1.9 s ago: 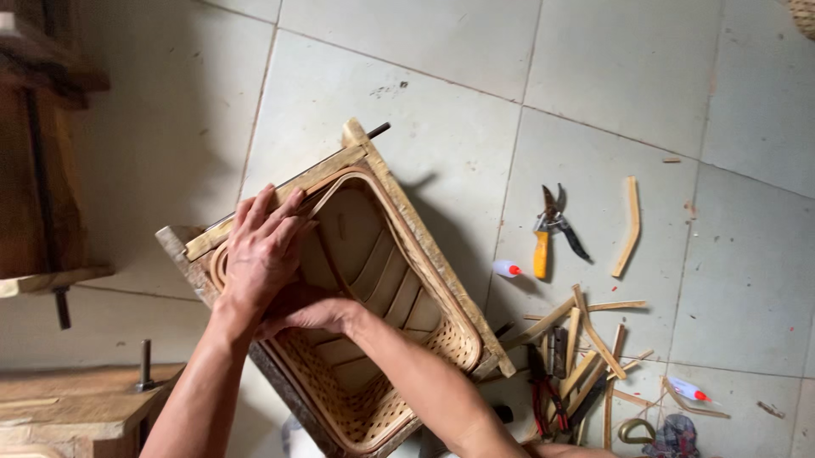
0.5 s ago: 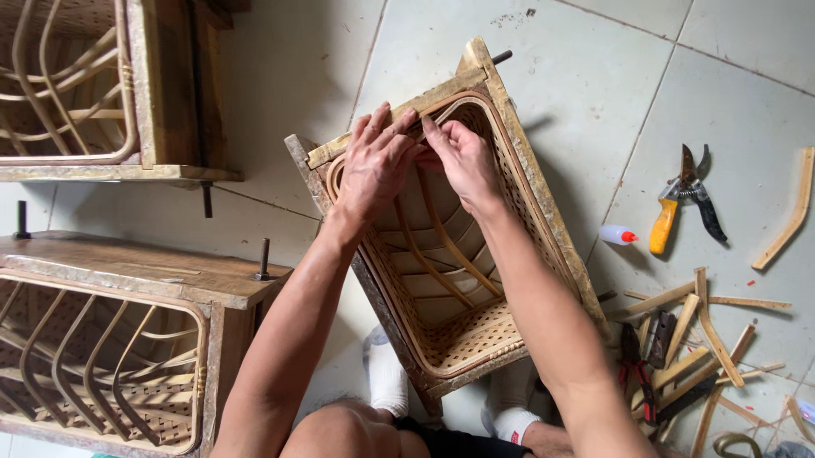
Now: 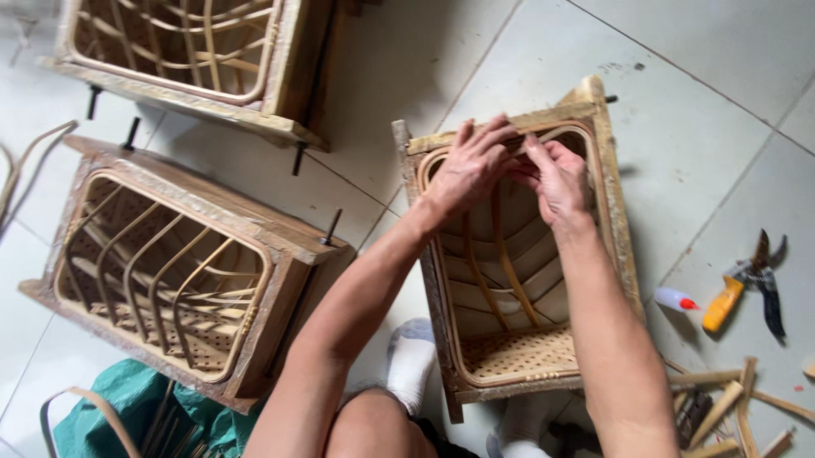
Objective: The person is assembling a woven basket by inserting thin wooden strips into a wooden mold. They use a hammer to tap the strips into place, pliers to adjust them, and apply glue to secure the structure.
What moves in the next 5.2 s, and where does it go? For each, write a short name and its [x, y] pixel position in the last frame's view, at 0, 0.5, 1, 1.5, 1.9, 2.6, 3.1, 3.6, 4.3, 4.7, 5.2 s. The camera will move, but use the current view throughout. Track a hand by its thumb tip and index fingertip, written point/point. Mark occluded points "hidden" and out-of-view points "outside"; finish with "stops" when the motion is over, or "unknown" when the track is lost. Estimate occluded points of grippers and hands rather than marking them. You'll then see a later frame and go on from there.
pruning shears with yellow and black handles: [751, 280] [751, 280] [751, 280] [791, 238] [519, 205] [515, 199] [544, 201] [750, 295] [742, 290] stops
right hand: [531, 139]/[531, 151] [525, 138]/[516, 143] [717, 280]/outside [742, 262]/[731, 248] [507, 240]/[508, 233] [502, 230]/[510, 206] [536, 228]/[535, 204] [719, 301]/[771, 300] [513, 147]/[513, 157] [522, 147]/[527, 146] [519, 147]/[525, 149]

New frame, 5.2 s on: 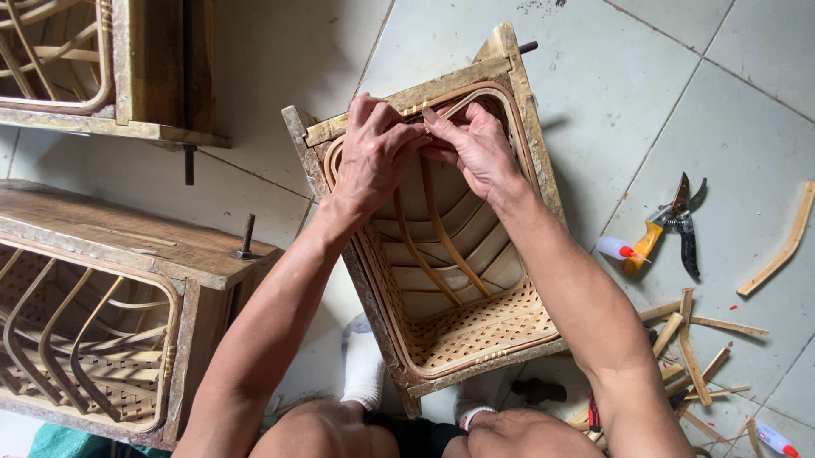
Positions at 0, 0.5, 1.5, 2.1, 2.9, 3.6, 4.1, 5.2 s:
wooden mold with woven basket: [436, 226] [434, 233] [457, 234] [444, 233] [450, 240] [455, 231] [457, 223] [443, 206]
thin rattan rim hoop: [476, 94] [470, 96] [478, 98] [472, 96] [479, 98] [484, 89] [491, 86] [479, 83]
left hand: [422, 141]/[422, 129] [419, 141]/[416, 126] [422, 145]/[424, 131] [413, 143]/[412, 131] [424, 135]/[419, 124] [424, 132]/[421, 97] [426, 126]/[425, 94] [406, 118]/[416, 100]
right hand: [432, 115]/[441, 115] [429, 118]/[436, 121] [357, 178]/[353, 151] [363, 234]/[353, 218] [369, 230]/[360, 208] [544, 174]/[508, 155] [543, 175]/[509, 161] [722, 337]/[724, 328]

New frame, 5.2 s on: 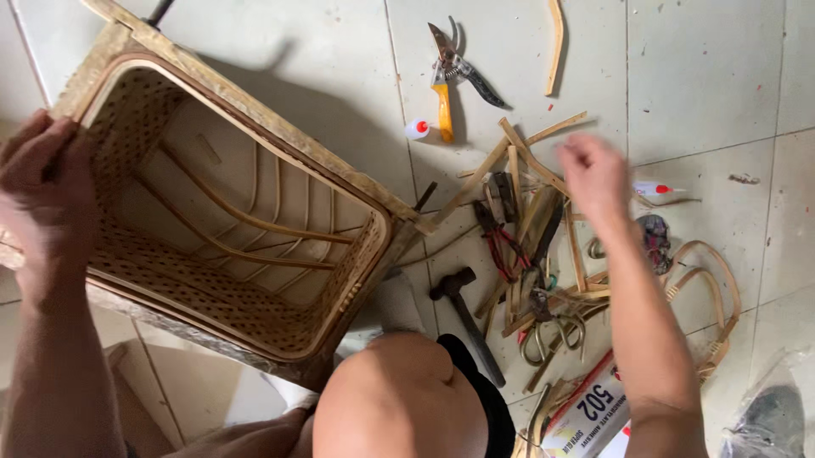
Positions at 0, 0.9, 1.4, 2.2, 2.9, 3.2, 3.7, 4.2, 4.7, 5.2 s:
wooden mold with woven basket: [223, 204] [214, 197] [223, 205] [224, 222] [219, 218] [221, 213] [217, 209] [214, 222] [224, 216] [262, 208]
thin bamboo strip: hidden hidden [594, 219] [565, 243] [294, 156] [300, 152] [304, 155] [286, 170] [292, 168] [266, 146]
long dull bamboo strip: [474, 181] [507, 261] [509, 275] stops
left hand: [85, 147]/[73, 124] [98, 151]/[97, 135] [76, 150]/[69, 143] [95, 142]/[89, 131] [101, 147]/[86, 131] [102, 153]/[83, 128] [95, 145]/[80, 126] [106, 147]/[69, 104] [110, 158]/[103, 104] [146, 156]/[88, 141]
right hand: [559, 149]/[559, 139] [569, 216]/[567, 213] [541, 225]/[544, 223] [600, 211]/[600, 205] [130, 75]/[126, 87] [148, 70]/[152, 89] [148, 83]/[119, 68] [126, 139]/[107, 117] [137, 147]/[127, 128] [386, 254]/[400, 251]

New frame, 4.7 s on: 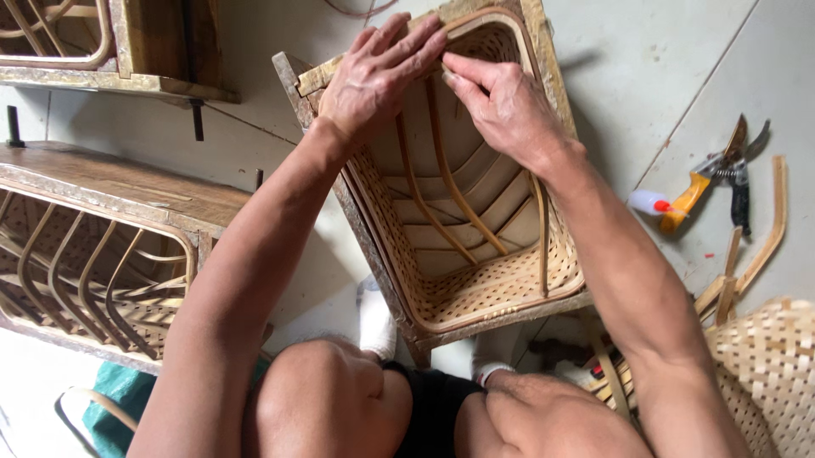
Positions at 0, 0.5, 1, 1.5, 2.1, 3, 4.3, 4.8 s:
wooden mold with woven basket: [448, 172] [472, 182] [473, 165] [450, 157] [490, 171] [489, 176] [478, 184] [478, 186]
dark hammer: [555, 354] [555, 354] [555, 354] [555, 354] [695, 384] [695, 326] [654, 268] [439, 128]
thin bamboo strip: [528, 168] [533, 132] stops
left hand: [401, 71]/[444, 31] [430, 87]/[397, 49] [382, 114]/[341, 121] [359, 123]/[331, 127] [410, 87]/[387, 80] [412, 90]/[388, 80] [414, 103]/[372, 92] [395, 108]/[362, 102]
right hand: [449, 81]/[445, 59] [568, 297]/[575, 301] [586, 316]/[601, 306] [564, 380]/[577, 379] [677, 408]/[681, 388] [641, 306]/[657, 297] [632, 279]/[620, 277] [416, 121]/[405, 83]

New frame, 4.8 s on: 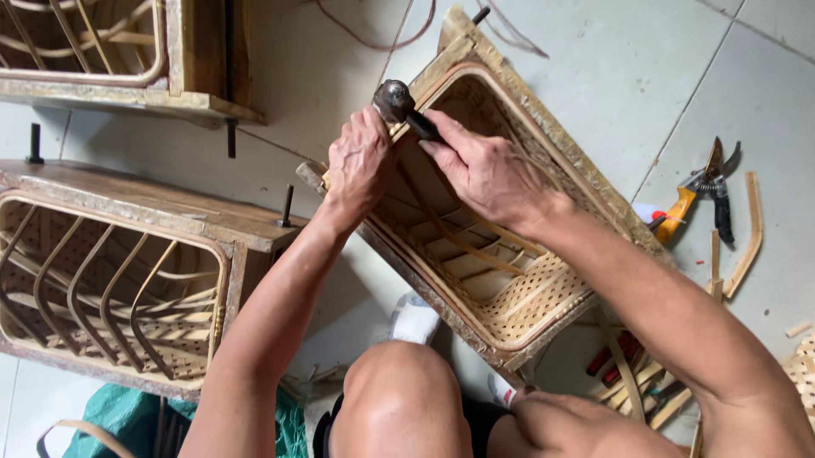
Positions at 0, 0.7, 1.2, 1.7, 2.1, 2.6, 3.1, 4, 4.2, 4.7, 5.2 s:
wooden mold with woven basket: [478, 206] [472, 210] [473, 203] [478, 213] [482, 209] [496, 207] [481, 189] [425, 171] [422, 170] [475, 193] [461, 190]
dark hammer: [452, 150] [527, 127] [548, 112] [488, 121] [456, 137] [403, 235] [640, 348] [557, 357] stops
thin bamboo strip: hidden hidden hidden hidden hidden hidden hidden [651, 370] [653, 357] outside [533, 192]
left hand: [404, 134]/[373, 129] [414, 133]/[377, 137] [402, 131]/[374, 135] [407, 135]/[380, 131] [416, 128]/[382, 131] [424, 142]/[404, 126] [406, 122]/[377, 108] [346, 131]/[325, 137] [345, 133]/[328, 142] [386, 140]/[370, 115] [375, 138]/[359, 112]
right hand: [434, 143]/[423, 111] [512, 90]/[507, 91] [526, 85]/[518, 92] [469, 107]/[465, 109] [445, 131]/[433, 100] [400, 228]/[392, 195] [622, 338]/[640, 325] [666, 366]/[664, 362] [683, 344]/[683, 348] outside [467, 89]/[451, 70]

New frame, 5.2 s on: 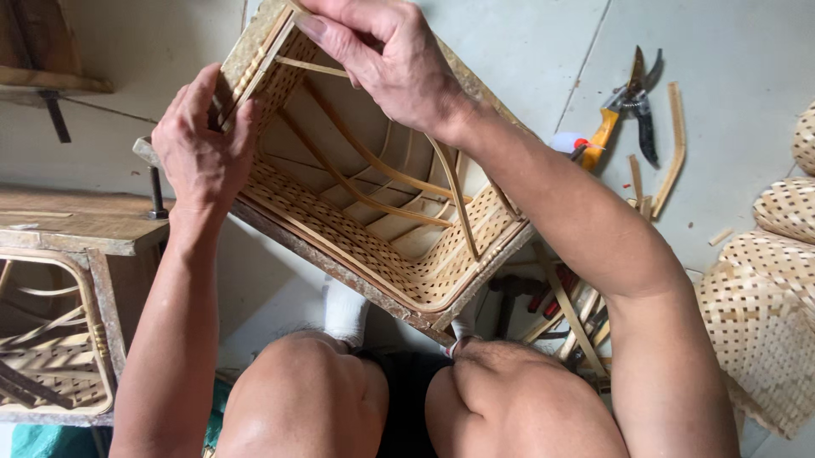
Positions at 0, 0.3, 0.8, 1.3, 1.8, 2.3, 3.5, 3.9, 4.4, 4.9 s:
wooden mold with woven basket: [369, 153] [367, 150] [380, 152] [379, 153] [389, 148] [412, 149] [330, 124] [366, 137] [413, 153] [422, 149]
thin bamboo strip: [437, 146] [435, 146] [420, 158] [418, 154] [419, 142] [445, 127] [416, 110] stops
thin bamboo strip: hidden hidden hidden hidden hidden hidden [595, 286] [595, 286] [614, 271] [717, 248]
left hand: [247, 105]/[217, 75] [256, 107]/[218, 71] [269, 96]/[230, 56] [255, 89]/[242, 42] [259, 96]/[269, 54] [295, 103]/[250, 107] [223, 189]/[200, 196] [267, 194]/[230, 184] [290, 188]/[242, 162] [287, 192]/[241, 161]
right hand: [313, 26]/[290, 0] [319, 43]/[298, 9] [300, 63]/[274, 31] [285, 88]/[271, 66] [287, 91]/[278, 73] [458, 206]/[460, 190] [631, 216]/[630, 218] [604, 238]/[610, 236] [614, 245]/[621, 241] [793, 131]/[792, 122]

